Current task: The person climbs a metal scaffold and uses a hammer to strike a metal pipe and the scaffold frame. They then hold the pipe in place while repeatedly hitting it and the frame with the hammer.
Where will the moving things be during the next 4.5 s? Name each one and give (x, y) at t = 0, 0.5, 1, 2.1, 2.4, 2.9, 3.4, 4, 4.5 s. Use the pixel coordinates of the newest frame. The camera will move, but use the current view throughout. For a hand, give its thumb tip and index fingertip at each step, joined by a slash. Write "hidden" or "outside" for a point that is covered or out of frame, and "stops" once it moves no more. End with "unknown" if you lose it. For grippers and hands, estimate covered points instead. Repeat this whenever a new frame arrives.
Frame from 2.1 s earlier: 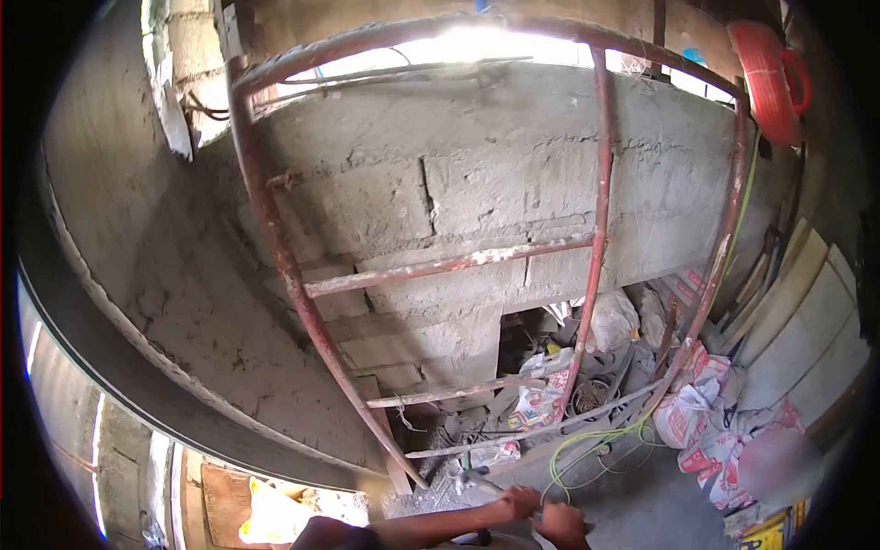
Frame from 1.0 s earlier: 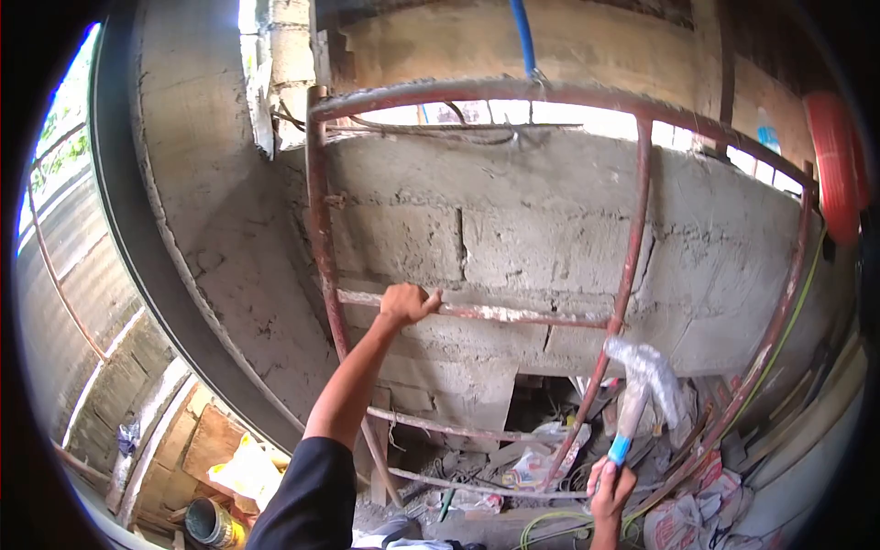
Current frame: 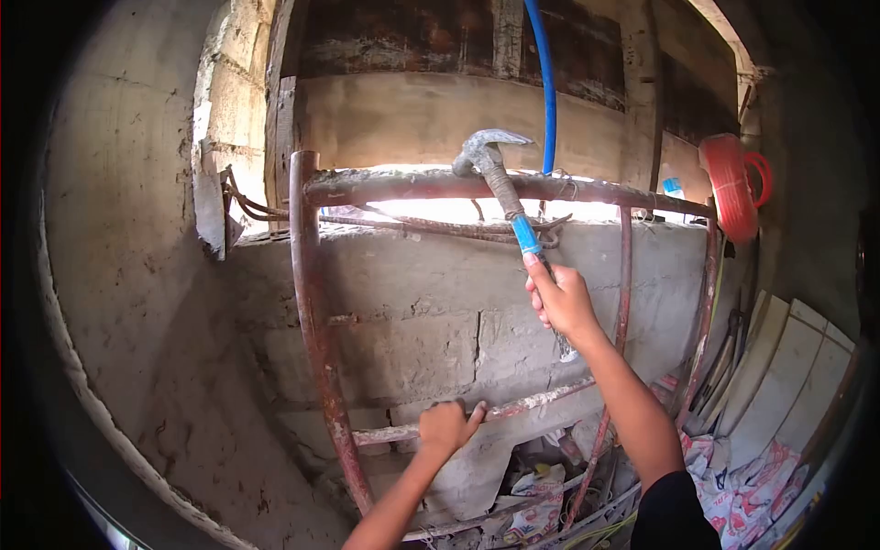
claw hammer with blue-banded handle: (520, 227) (570, 187) (532, 200) (597, 194) (515, 219) (586, 200) (509, 213) (504, 218) (532, 204)
left hand: (485, 408)/(458, 417) (322, 180)/(298, 151) (321, 185)/(306, 158) stops
right hand: (531, 259)/(536, 292) (575, 225)/(565, 260) (543, 231)/(545, 265) (585, 230)/(572, 261) (525, 248)/(532, 278) (583, 235)/(573, 267) (518, 245)/(521, 278) (513, 251)/(520, 279) (532, 244)/(525, 277)

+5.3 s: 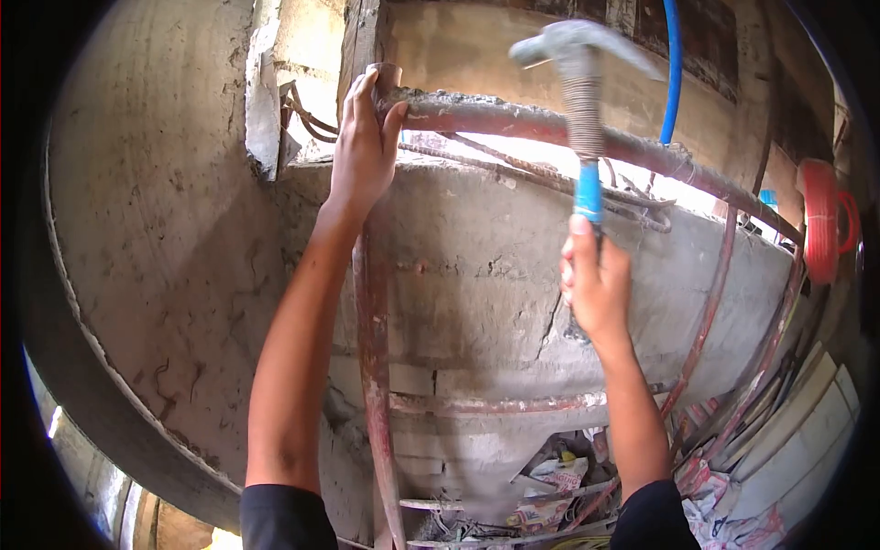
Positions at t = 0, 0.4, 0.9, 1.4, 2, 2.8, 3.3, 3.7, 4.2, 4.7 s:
claw hammer with blue-banded handle: (587, 172) (619, 286) outside hidden hidden (747, 291) (717, 200) (695, 199) (672, 139) (599, 88)
left hand: (401, 106)/(372, 74) (392, 119)/(395, 92) (600, 396)/(591, 352) (550, 406)/(528, 395) (554, 413)/(535, 402) (540, 405)/(538, 408) (536, 417)/(531, 416) (549, 402)/(537, 396) (555, 263)/(535, 263) (377, 60)/(395, 82)
right hand: (573, 223)/(568, 261) (607, 345)/(586, 370) outside unknown

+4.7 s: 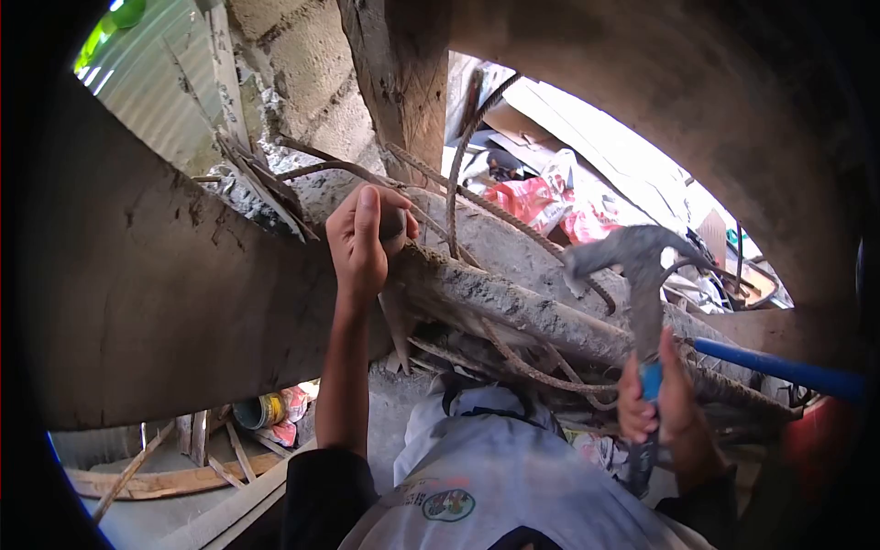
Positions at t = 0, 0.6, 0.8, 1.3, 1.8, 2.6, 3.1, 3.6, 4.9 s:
claw hammer with blue-banded handle: (648, 351) (635, 323) (622, 333) (642, 330) (630, 346) (611, 316) (634, 281) (625, 276) (673, 356)
left hand: (369, 189)/(406, 202) (365, 193)/(400, 208) (366, 193)/(400, 207) (366, 191)/(398, 204) (362, 192)/(398, 202) (352, 203)/(393, 201) (336, 212)/(370, 172) (324, 226)/(376, 184) (332, 238)/(359, 184)
right hand: (672, 325)/(637, 393) (652, 291)/(637, 364) (640, 298)/(628, 370) (657, 298)/(641, 375) (642, 318)/(631, 396) (629, 288)/(611, 365) (646, 254)/(624, 329) (638, 238)/(621, 318) (663, 379)/(675, 380)

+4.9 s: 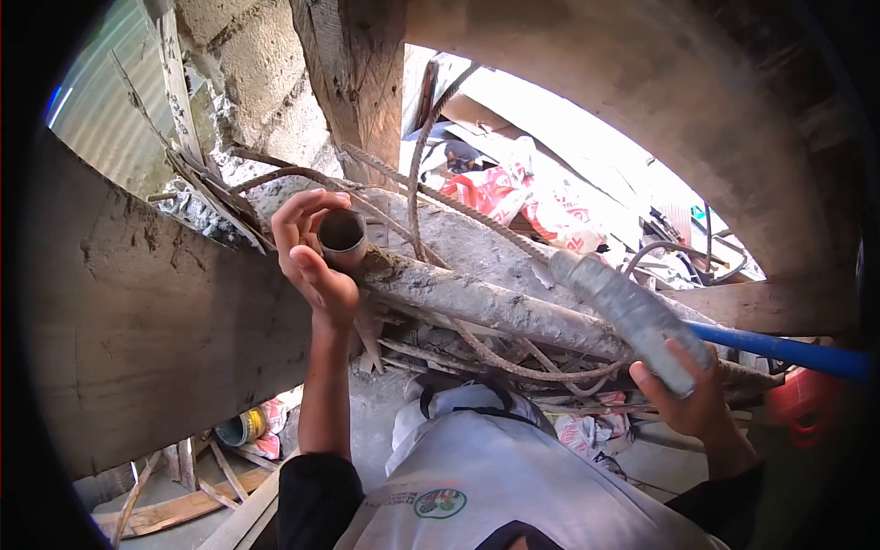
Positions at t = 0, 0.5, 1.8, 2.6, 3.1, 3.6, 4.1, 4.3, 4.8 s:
claw hammer with blue-banded handle: (653, 344) (615, 356) (631, 387) (596, 353) (552, 283) (585, 247) (575, 236) (529, 288) (550, 272)
left hand: (291, 254)/(315, 192) (308, 238)/(314, 200) (324, 215)/(343, 209) (319, 203)/(347, 185) (296, 205)/(344, 181) (281, 232)/(345, 158) (254, 253)/(338, 149) (254, 257)/(337, 148) (263, 248)/(340, 149)
right hand: (645, 367)/(657, 367) (615, 383)/(627, 399) (623, 408)/(593, 429) (610, 370)/(576, 418) (570, 272)/(566, 360) (597, 229)/(602, 318) (576, 213)/(588, 294) (541, 268)/(567, 343) (563, 249)/(585, 326)

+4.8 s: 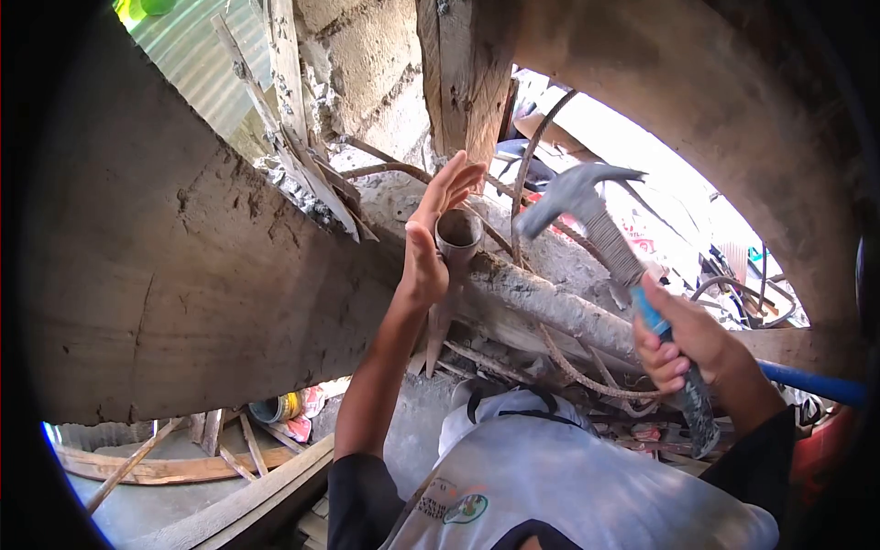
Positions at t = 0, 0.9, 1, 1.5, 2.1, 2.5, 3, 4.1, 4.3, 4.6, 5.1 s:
claw hammer with blue-banded handle: (638, 289) (647, 284) (622, 310) (616, 316) (620, 303) (610, 316) (656, 312) (612, 325) (632, 315) (608, 324) (654, 310)
left hand: (398, 231)/(462, 154) (472, 217)/(481, 221) (470, 213)/(477, 216) (428, 214)/(460, 201) (350, 239)/(435, 197) (358, 235)/(437, 197) (501, 245)/(472, 206) (491, 247)/(470, 205) (490, 247)/(469, 206) (492, 247)/(470, 206) (451, 245)/(466, 220)
right hand: (651, 270)/(661, 339) (656, 261)/(658, 335) (637, 280)/(645, 351) (634, 291)/(640, 362) (631, 282)/(644, 349) (629, 285)/(641, 353) (668, 301)/(666, 370) (625, 329)/(635, 386) (640, 319)/(644, 380) (625, 326)/(633, 386) (669, 312)/(662, 379)

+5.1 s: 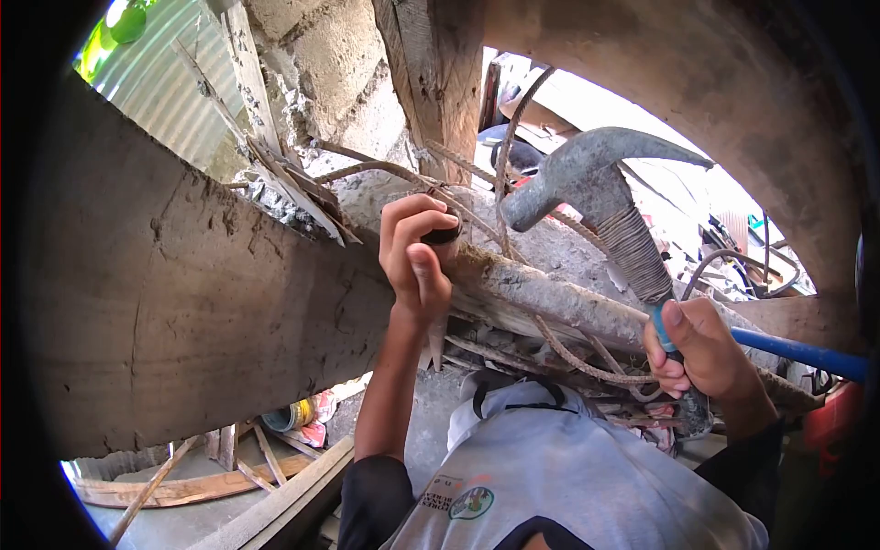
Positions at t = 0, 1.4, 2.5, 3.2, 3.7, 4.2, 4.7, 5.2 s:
claw hammer with blue-banded handle: (653, 296) (676, 287) (634, 332) (638, 331) (652, 274) (669, 254) (662, 254) (650, 267)
left hand: (426, 244)/(443, 215) (516, 303)/(521, 282) (380, 325)/(370, 259) (385, 408)/(396, 413) (418, 417)/(423, 422) (413, 418)/(419, 423) (418, 419)/(423, 423) (404, 410)/(410, 415)
right hand: (668, 297)/(666, 368) (688, 279)/(682, 350) (655, 301)/(656, 371) (650, 309)/(661, 373) (655, 254)/(654, 331) (676, 222)/(669, 299) (667, 222)/(668, 297) (648, 233)/(656, 303)

